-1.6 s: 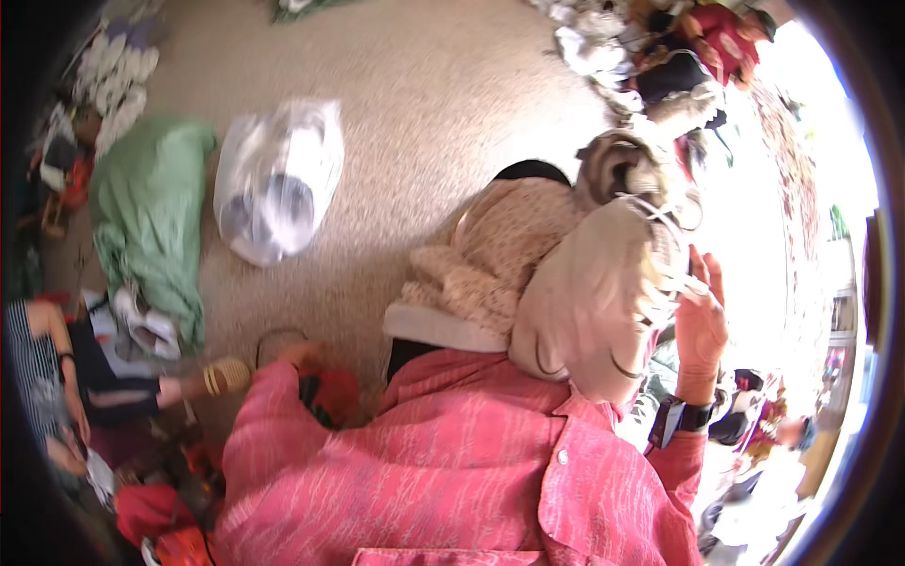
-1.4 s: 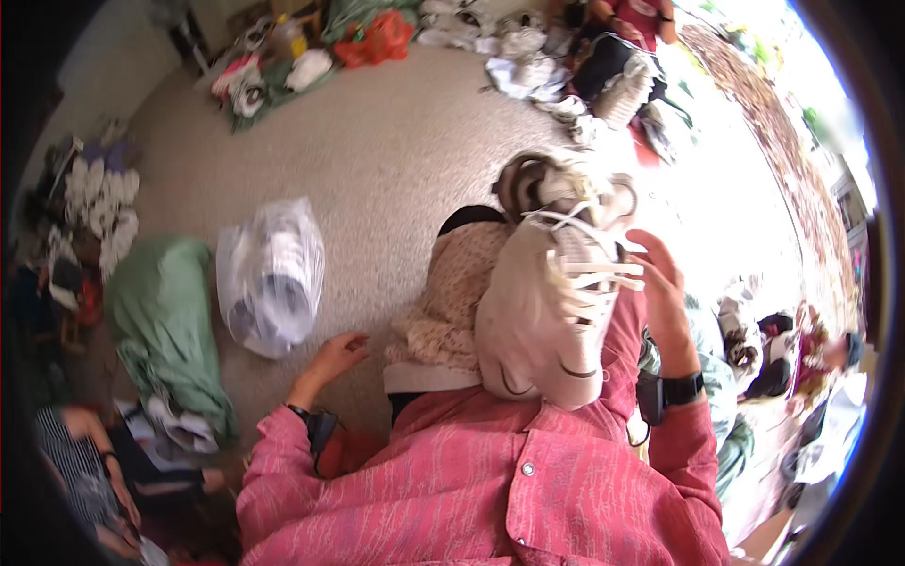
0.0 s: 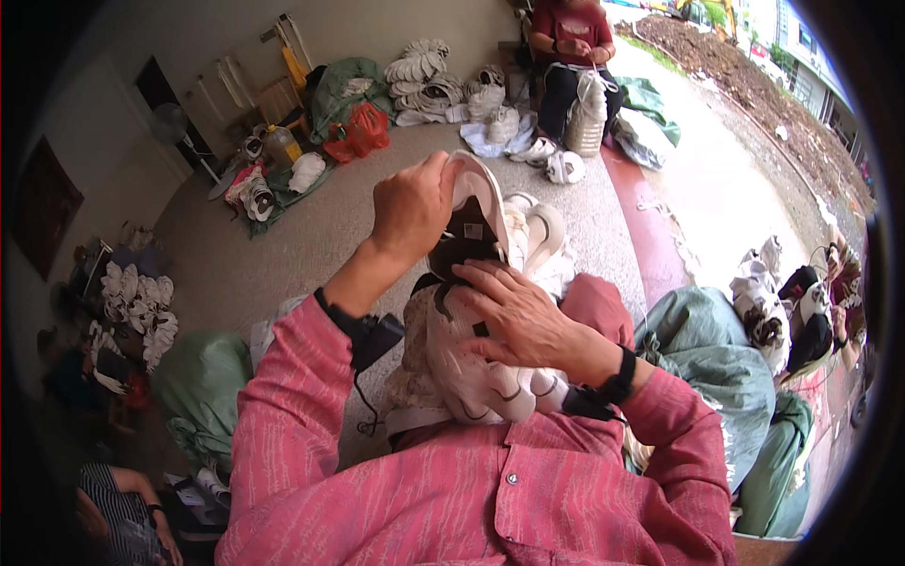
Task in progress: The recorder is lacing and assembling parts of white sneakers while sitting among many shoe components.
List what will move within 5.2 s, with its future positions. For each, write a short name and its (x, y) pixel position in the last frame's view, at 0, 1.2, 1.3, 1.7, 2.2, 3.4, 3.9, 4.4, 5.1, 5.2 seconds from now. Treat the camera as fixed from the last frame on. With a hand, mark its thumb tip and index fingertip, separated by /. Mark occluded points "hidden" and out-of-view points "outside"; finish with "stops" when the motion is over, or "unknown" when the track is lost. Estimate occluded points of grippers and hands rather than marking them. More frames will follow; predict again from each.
stack of white sneaker uppers: (488, 347) (499, 347) (490, 342) (485, 348) (503, 367) (476, 349) (473, 363) (486, 353) (493, 359) (487, 360)
laced white sneaker upper: (475, 212) (435, 195) (429, 185) (421, 228) (432, 214) (435, 233) (443, 230) (426, 238) (458, 252) (464, 269)
left hand: (457, 164)/(443, 174) (483, 302)/(480, 278) (455, 279)/(464, 297) (408, 317)/(414, 324) (505, 325)/(518, 311) (419, 247)/(433, 229) (479, 301)/(479, 256) (486, 332)/(430, 265) (470, 352)/(435, 278) (460, 351)/(437, 291)
right hand: (467, 341)/(460, 291) (443, 265)/(446, 258) (426, 238)/(437, 236) (425, 265)/(419, 281) (502, 274)/(498, 267) (497, 263)/(487, 271) (472, 283)/(491, 258) (481, 262)/(499, 239) (461, 225)/(444, 217) (568, 221)/(547, 205)

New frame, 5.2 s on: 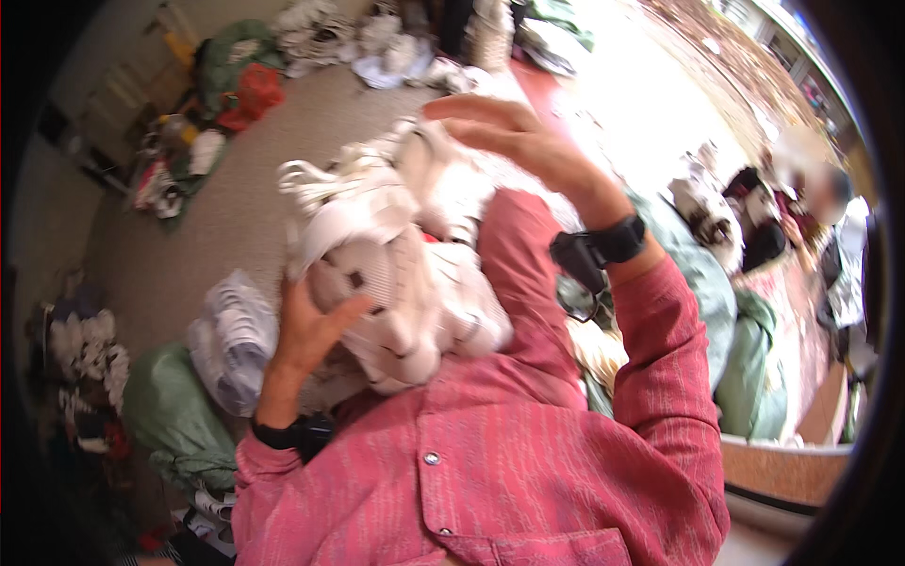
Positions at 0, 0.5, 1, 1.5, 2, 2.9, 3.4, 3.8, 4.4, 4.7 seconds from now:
laced white sneaker upper: (351, 209) (352, 205) (315, 194) (341, 212) (376, 170) (501, 165) (490, 145) (455, 111) (423, 101) (452, 109)
bundle of white shoelaces: (597, 347) (597, 347) (582, 342) (586, 369) stops
left hand: (364, 303)/(328, 240) (337, 260)/(324, 226) (255, 210)/(243, 174) (308, 245)/(312, 223) (385, 218)/(364, 183) (357, 246)/(377, 223) (374, 244)/(377, 218) (391, 228)/(363, 221) (335, 180)/(352, 197) (367, 182)/(366, 207)
right hand: (454, 129)/(431, 117) (625, 317)/(622, 318) (578, 329)/(584, 318) (541, 245)/(543, 205) (449, 195)/(422, 158) (578, 168)/(573, 177) (583, 135)/(569, 141) (519, 25)/(496, 19) (480, 121)/(463, 85) (444, 176)/(444, 154)

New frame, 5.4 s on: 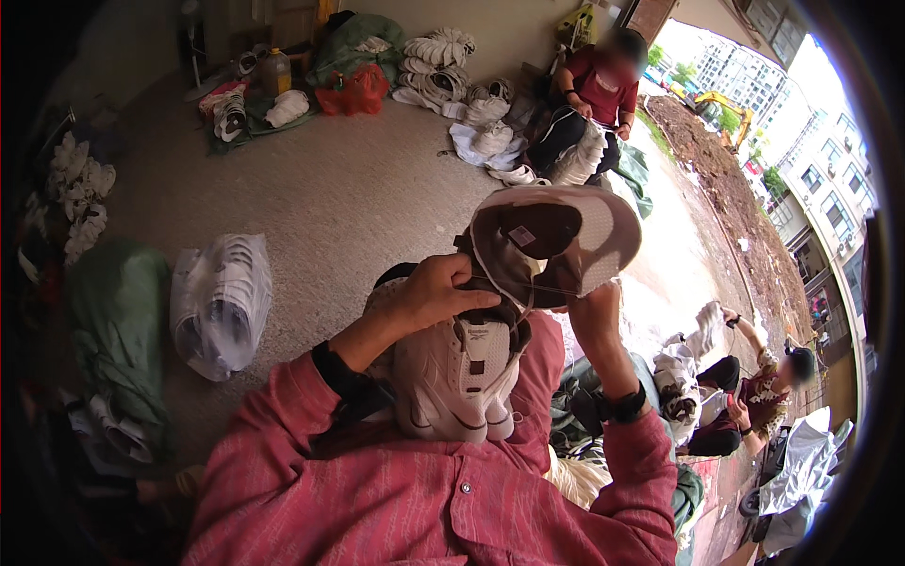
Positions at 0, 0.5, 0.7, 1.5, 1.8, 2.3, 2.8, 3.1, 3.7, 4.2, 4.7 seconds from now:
stack of white sneaker uppers: (455, 374) (465, 377) (465, 371) (462, 370) (462, 370) (455, 373) (461, 374) (464, 366) (452, 368) (447, 365) (481, 390)
laced white sneaker upper: (552, 241) (570, 285) (570, 269) (543, 219) (527, 219) (463, 273) (412, 276) (370, 281) (465, 263) (418, 259) (463, 245)
left hand: (497, 302)/(450, 287) (492, 292)/(459, 295) (483, 282)/(456, 287) (486, 264)/(463, 264) (491, 258)/(474, 249) (468, 290)/(473, 265) (493, 309)/(492, 285) (445, 264)/(450, 274) (474, 300)/(491, 264) (408, 254)/(418, 241) (506, 254)/(525, 239)
right hand: (557, 288)/(560, 273) (524, 319)/(516, 311) (527, 299)/(514, 299) (531, 272)/(523, 278) (526, 279)/(526, 261) (509, 293)/(520, 250) (490, 268)/(481, 251) (436, 252)/(439, 243) (492, 284)/(485, 289) (486, 304)/(467, 298) (564, 361)/(539, 348)

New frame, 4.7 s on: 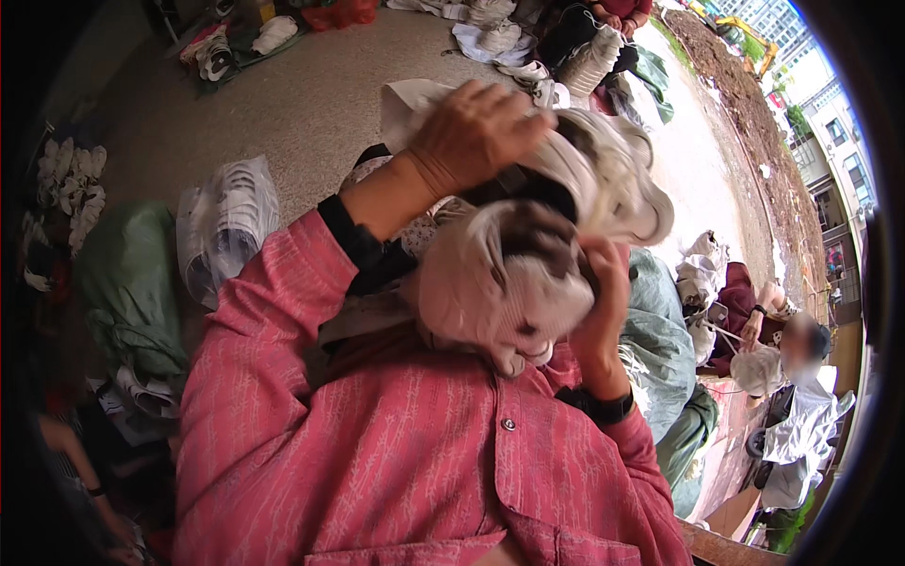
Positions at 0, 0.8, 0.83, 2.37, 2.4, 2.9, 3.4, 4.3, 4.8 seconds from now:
stack of white sneaker uppers: (502, 283) (455, 265) (456, 266) (450, 261) (448, 261) (453, 257) (468, 259) stops
laced white sneaker upper: (474, 127) (394, 160) (392, 162) (457, 132) (457, 132) (457, 132) (457, 132) (459, 126) (399, 130)
left hand: (523, 132)/(543, 115) (297, 191)/(342, 176) (302, 196)/(342, 176) (375, 155)/(392, 127) (358, 166)/(375, 126) (399, 218)/(405, 185) (420, 174)/(447, 208) (439, 231)/(457, 179) (479, 191)/(473, 190)
right hand: (593, 252)/(564, 237) (494, 227)/(474, 199) (490, 236)/(474, 200) (496, 253)/(491, 200) (496, 253)/(491, 201) (498, 247)/(485, 209) (532, 185)/(562, 114) (485, 173)/(492, 93) (421, 144)/(430, 104)

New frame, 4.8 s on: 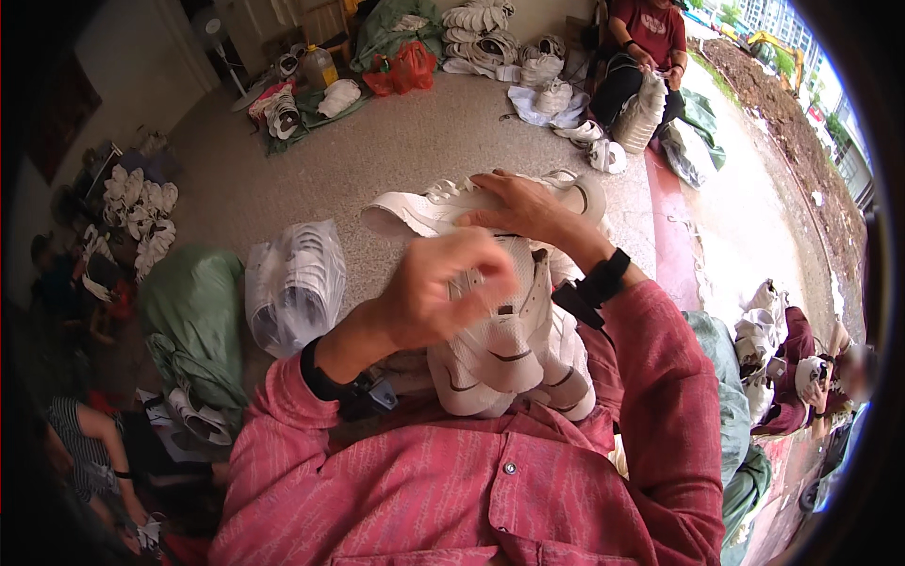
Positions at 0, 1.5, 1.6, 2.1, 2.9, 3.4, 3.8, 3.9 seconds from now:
stack of white sneaker uppers: (506, 340) (493, 335) (491, 337) (497, 333) (562, 357) (545, 350) stops
laced white sneaker upper: (445, 209) (461, 218) (463, 207) (471, 228) (473, 224) (466, 221) stops
bundle of white shoelaces: (621, 456) (621, 456) (621, 456) (621, 456) (612, 444) (606, 433) (582, 421) (587, 425)
left hand: (505, 283)/(503, 278) (436, 216)/(433, 204) (443, 198)/(445, 179) (432, 258)/(441, 220) (507, 307)/(533, 275) (502, 359)/(520, 355) (499, 371)/(522, 365) (497, 369)/(520, 363)
right hand: (465, 225)/(474, 183) (508, 250)/(521, 263) (518, 259)/(530, 270) (534, 233)/(535, 220) (622, 469)/(621, 470) (613, 408)/(614, 407) (580, 434)/(591, 423) (591, 438)/(599, 433)

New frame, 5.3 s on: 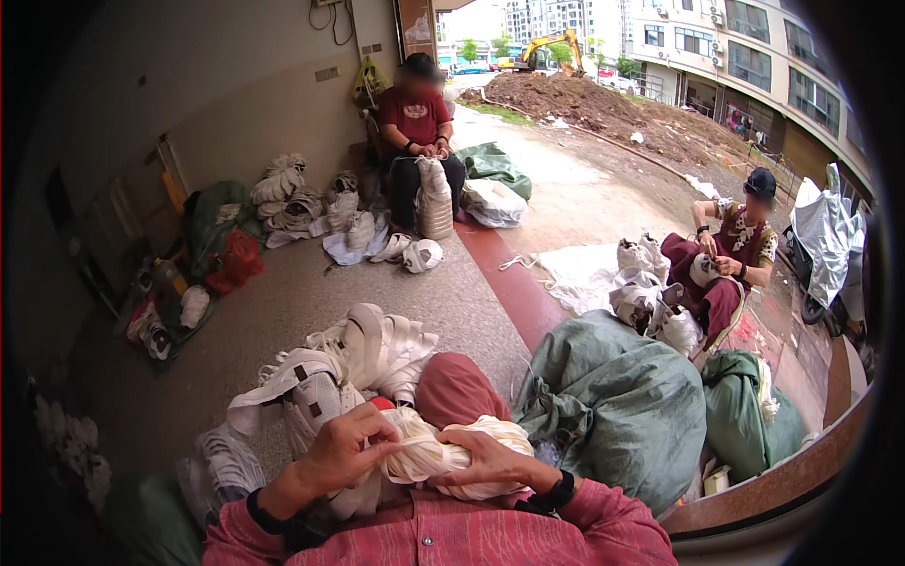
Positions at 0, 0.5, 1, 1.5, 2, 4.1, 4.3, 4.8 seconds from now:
bundle of white shoelaces: (450, 450) (435, 433) (413, 441) (437, 407) (421, 423) (615, 455) stops
single flat white shoelace: hidden hidden hidden hidden (399, 408) (321, 474) (309, 467) (225, 404)
left hand: (399, 451)/(394, 439) (230, 431)/(242, 430) (314, 449)/(319, 407) (388, 433)/(387, 413) (391, 412)/(387, 405) (248, 449)/(256, 446) (215, 448)/(224, 442) (104, 459)/(119, 483)
right hand: (439, 483)/(433, 442) (540, 428)/(545, 398) (429, 470)/(414, 424) (450, 457)/(441, 423) (448, 463)/(441, 428) (437, 468)/(426, 449) (431, 454)/(431, 452) (459, 286)/(457, 304)

